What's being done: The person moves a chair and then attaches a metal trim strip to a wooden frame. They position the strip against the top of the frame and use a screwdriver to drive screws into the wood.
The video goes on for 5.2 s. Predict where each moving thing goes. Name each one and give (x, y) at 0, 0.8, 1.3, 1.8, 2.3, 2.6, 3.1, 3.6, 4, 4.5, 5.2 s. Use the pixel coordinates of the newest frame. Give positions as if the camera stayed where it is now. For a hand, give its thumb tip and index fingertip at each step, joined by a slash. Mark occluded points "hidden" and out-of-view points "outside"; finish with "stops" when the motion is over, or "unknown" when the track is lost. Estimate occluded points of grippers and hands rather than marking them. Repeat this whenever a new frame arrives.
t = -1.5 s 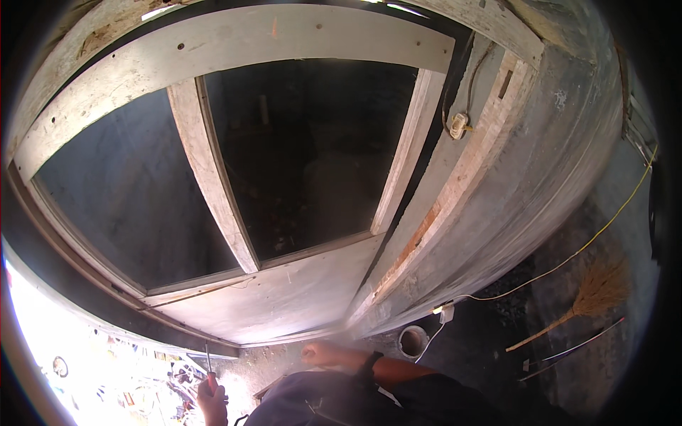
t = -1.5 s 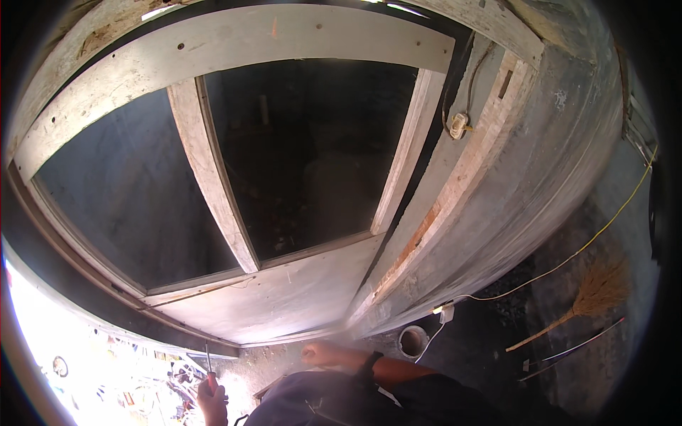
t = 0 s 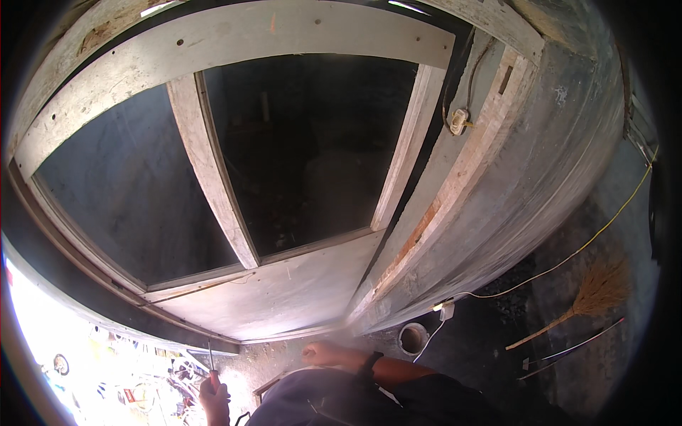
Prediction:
red-handled screwdriver: (213, 372) (212, 372) (214, 372) (215, 371) (214, 371) (214, 371) (215, 372) (214, 372) (215, 372) (216, 371) (189, 375)
left hand: (222, 384)/(218, 382) (221, 388)/(214, 381) (223, 388)/(216, 380) (224, 386)/(216, 380) (224, 387)/(216, 379) (224, 387)/(216, 380) (224, 388)/(217, 381) (223, 387)/(216, 380) (224, 388)/(215, 380) (224, 388)/(218, 380) (199, 392)/(191, 383)
right hand: (303, 361)/(304, 353) (304, 361)/(304, 352) (311, 361)/(307, 362) (306, 360)/(306, 362) (307, 360)/(305, 362) (306, 361)/(304, 362) (300, 362)/(305, 362) (309, 361)/(305, 363) (302, 362)/(305, 363) (301, 362)/(304, 362) (293, 269)/(295, 242)

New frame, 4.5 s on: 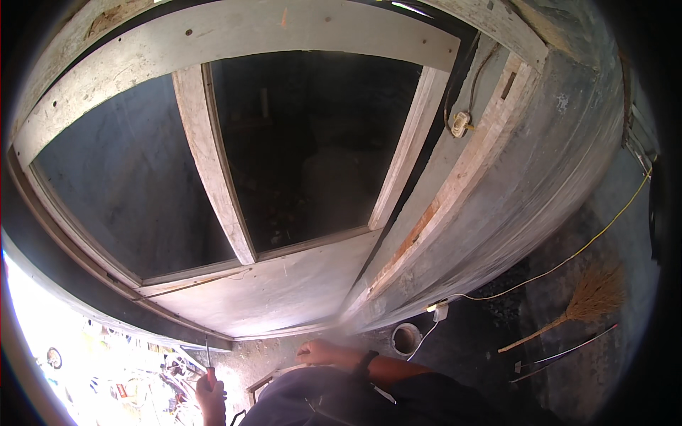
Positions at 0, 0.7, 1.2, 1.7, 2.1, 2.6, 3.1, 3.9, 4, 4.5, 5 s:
red-handled screwdriver: (210, 367) (183, 371) (148, 373) (64, 325) hidden hidden hidden hidden hidden hidden hidden
left hand: (219, 385)/(212, 377) (193, 388)/(185, 379) (164, 397)/(151, 384) (79, 352)/(67, 343) unknown
right hand: (296, 360)/(299, 359) (291, 266)/(294, 239) (205, 66)/(214, 0) (232, 37)/outside (239, 35)/outside (240, 35)/outside unknown

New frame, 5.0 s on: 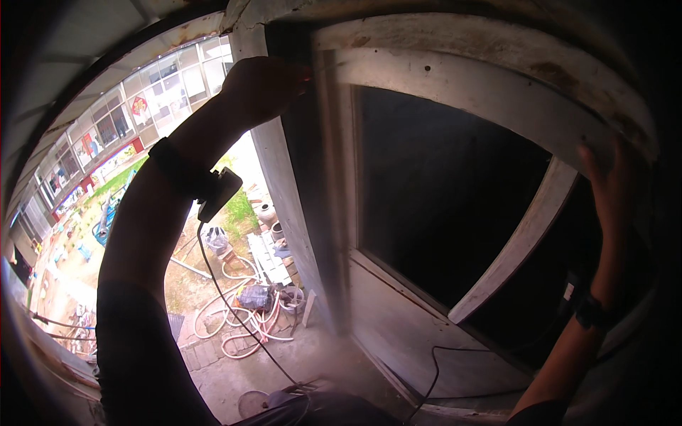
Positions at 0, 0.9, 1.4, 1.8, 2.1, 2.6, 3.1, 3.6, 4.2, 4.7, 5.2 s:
red-handled screwdriver: (307, 76) (302, 81) (302, 85) (300, 87) (305, 88) (302, 90) (303, 82) (304, 84) (302, 85) stops
left hand: (299, 87)/(304, 74) (291, 93)/(293, 81) (295, 96)/(302, 81) (282, 96)/(299, 83) (292, 101)/(307, 83) (285, 102)/(304, 86) (294, 87)/(306, 77) (297, 91)/(302, 73) (290, 90)/(293, 83) (284, 92)/(289, 74) (276, 89)/(288, 77)
right hand: (588, 150)/(615, 127) (588, 150)/(613, 126) (578, 151)/(605, 127) (576, 145)/(601, 123) stops

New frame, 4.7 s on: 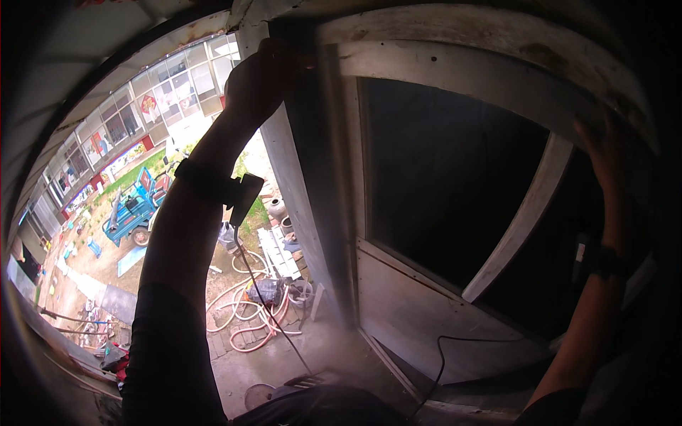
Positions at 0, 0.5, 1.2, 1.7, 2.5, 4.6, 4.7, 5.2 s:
red-handled screwdriver: (310, 63) (308, 64) (310, 61) (307, 63) (305, 61) (469, 404) (469, 402) (461, 394)
left hand: (295, 72)/(300, 56) (288, 69)/(299, 59) (288, 69)/(298, 50) (282, 73)/(289, 47) (286, 65)/(283, 65) (346, 58)/(340, 55) stops

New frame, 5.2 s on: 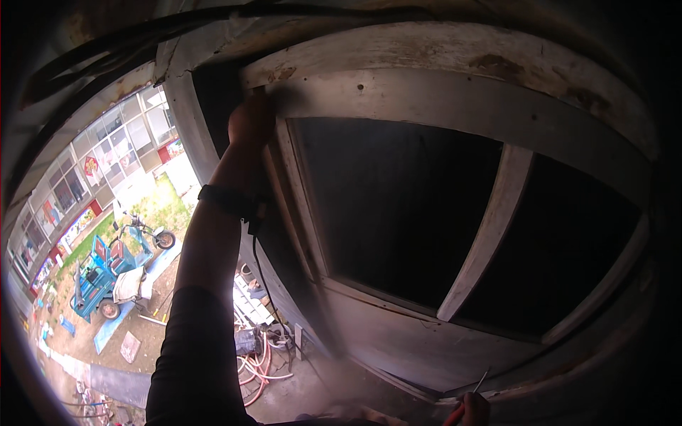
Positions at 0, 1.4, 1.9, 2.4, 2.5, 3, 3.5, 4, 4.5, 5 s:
red-handled screwdriver: (469, 399) (464, 395) (423, 343) (430, 347) (432, 348) (420, 345) (310, 206) (311, 118) (312, 115) (319, 113)
left hand: (270, 107)/(263, 101) (273, 122)/(270, 123) (405, 327)/(409, 320) (415, 343)/(414, 335) (414, 345)/(414, 337) (411, 374)/(401, 350) (307, 233)/(299, 212) (294, 151)/(305, 123) (292, 142)/(317, 116) (285, 144)/(319, 117)
right hand: (467, 398)/(461, 405) (467, 387)/(457, 399) (454, 316)/(430, 305) unknown

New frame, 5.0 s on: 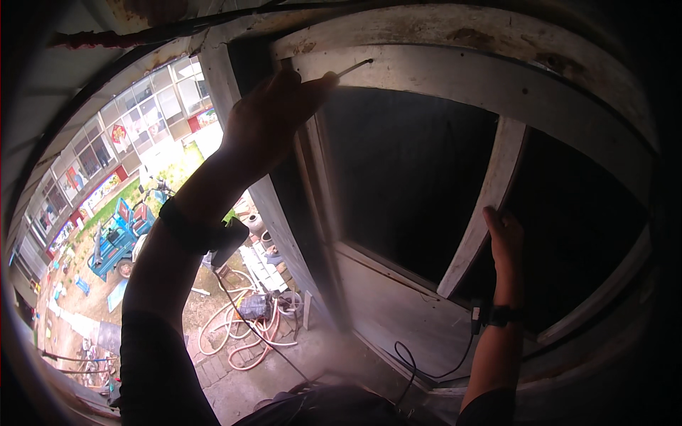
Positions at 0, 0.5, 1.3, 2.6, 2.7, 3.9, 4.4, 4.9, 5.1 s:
red-handled screwdriver: (330, 79) (329, 69) (332, 82) (322, 70) (324, 70) (320, 71) (313, 66) (327, 78) (328, 67)
left hand: (301, 102)/(329, 82) (300, 83)/(331, 72) (305, 109)/(334, 77) (298, 86)/(318, 70) (303, 86)/(319, 70) (294, 83)/(311, 72) (286, 79)/(287, 64) (307, 86)/(316, 76) (300, 84)/(319, 63)
right hand: (487, 209)/(492, 212) (487, 210)/(492, 214) (486, 210)/(491, 212) (479, 211)/(481, 218) stops

